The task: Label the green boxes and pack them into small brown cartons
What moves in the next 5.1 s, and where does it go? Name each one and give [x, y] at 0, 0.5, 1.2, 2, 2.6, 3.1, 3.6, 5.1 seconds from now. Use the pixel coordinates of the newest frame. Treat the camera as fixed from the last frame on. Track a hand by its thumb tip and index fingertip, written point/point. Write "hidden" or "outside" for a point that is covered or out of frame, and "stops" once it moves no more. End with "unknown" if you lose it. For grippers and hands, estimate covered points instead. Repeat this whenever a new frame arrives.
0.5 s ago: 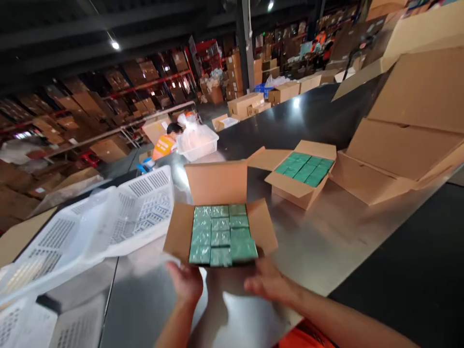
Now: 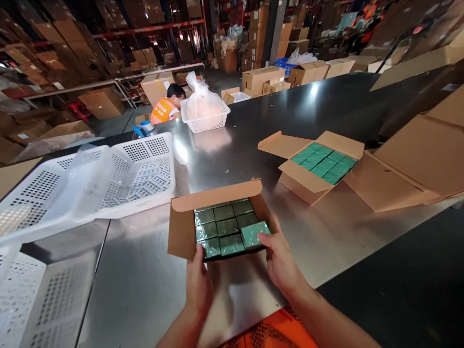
green product box with QR label: [254, 235] [246, 236] [277, 217] [374, 203] [264, 218] [268, 216] [253, 232] hidden
left hand: [200, 242]/[206, 235] [173, 283]/[137, 280] [238, 245]/[250, 229] [244, 230]/[243, 219] [232, 220]/[236, 211] [230, 224]/[233, 214] unknown
right hand: [260, 233]/[255, 214] [253, 245]/[272, 217] [286, 226]/[277, 196] [429, 211]/[422, 179] [288, 227]/[281, 197] [270, 226]/[252, 198] [299, 200]/[291, 195] [264, 241]/[255, 229]

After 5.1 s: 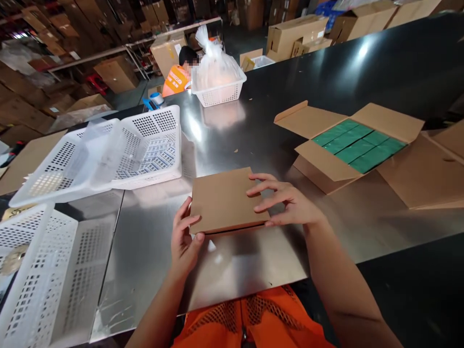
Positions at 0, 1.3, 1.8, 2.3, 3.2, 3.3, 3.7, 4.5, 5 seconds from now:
small brown carton of green boxes: [228, 203] hidden [217, 190] [215, 171] stops
small brown carton of green boxes: [352, 155] [358, 158] [340, 180] [307, 213] [318, 214] stops
right hand: [264, 226]/[256, 213] [429, 153]/[430, 149] [390, 179]/[383, 173] [338, 245]/[368, 213] [321, 250]/[341, 217] [319, 246]/[346, 215] [331, 260]/[391, 222] [367, 235]/[362, 220] [372, 237]/[389, 240]

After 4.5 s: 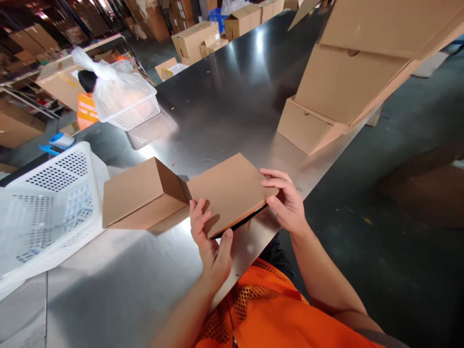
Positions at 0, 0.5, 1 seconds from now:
left hand: [225, 228]/[211, 215] [226, 229]/[215, 232] [222, 229]/[219, 234]
right hand: [266, 196]/[261, 185] [270, 196]/[278, 193] [256, 217]/[268, 205]

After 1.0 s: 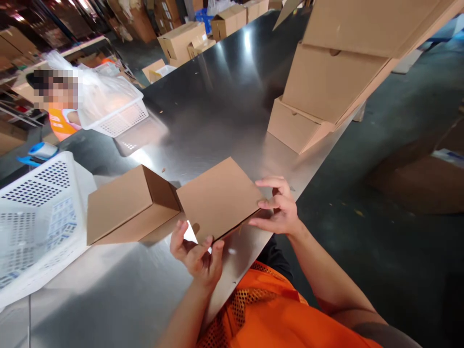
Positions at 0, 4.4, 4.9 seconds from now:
small brown carton of green boxes: [220, 201] [276, 108] [276, 108]
right hand: [250, 223]/[261, 210] [243, 219]/[234, 232] [245, 193]/[248, 167]

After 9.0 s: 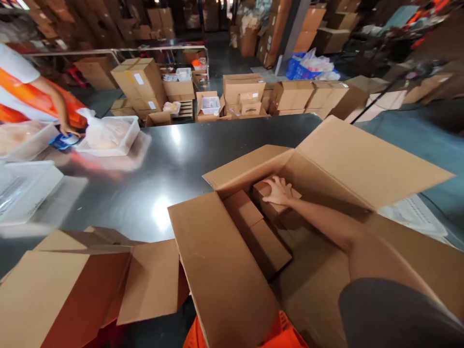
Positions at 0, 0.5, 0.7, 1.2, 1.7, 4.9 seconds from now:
closed small brown carton: [276, 198] [262, 195] [252, 201] hidden hidden hidden
closed small brown carton: [58, 298] [58, 298] [58, 298] [48, 300] [61, 312] [257, 197]
right hand: [263, 199]/[262, 182] [249, 191]/[252, 183] [238, 176]/[247, 158] [14, 326]/outside [29, 284]/[105, 232] [248, 202]/[260, 180]

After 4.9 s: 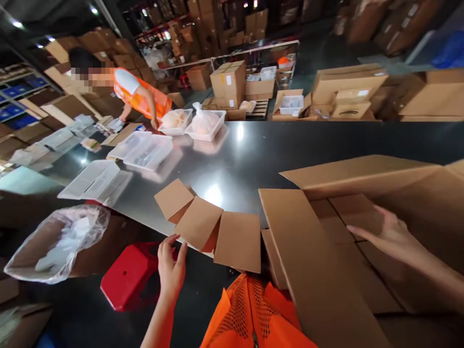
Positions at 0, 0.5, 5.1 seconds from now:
closed small brown carton: [359, 217] [313, 218] hidden
closed small brown carton: [238, 242] [233, 240] [364, 200]
left hand: [183, 241]/[179, 235] [217, 264]/[219, 249] [183, 219]/[177, 213]
right hand: [348, 218]/[370, 199] [232, 236]/[250, 214] [319, 195]/[342, 169]

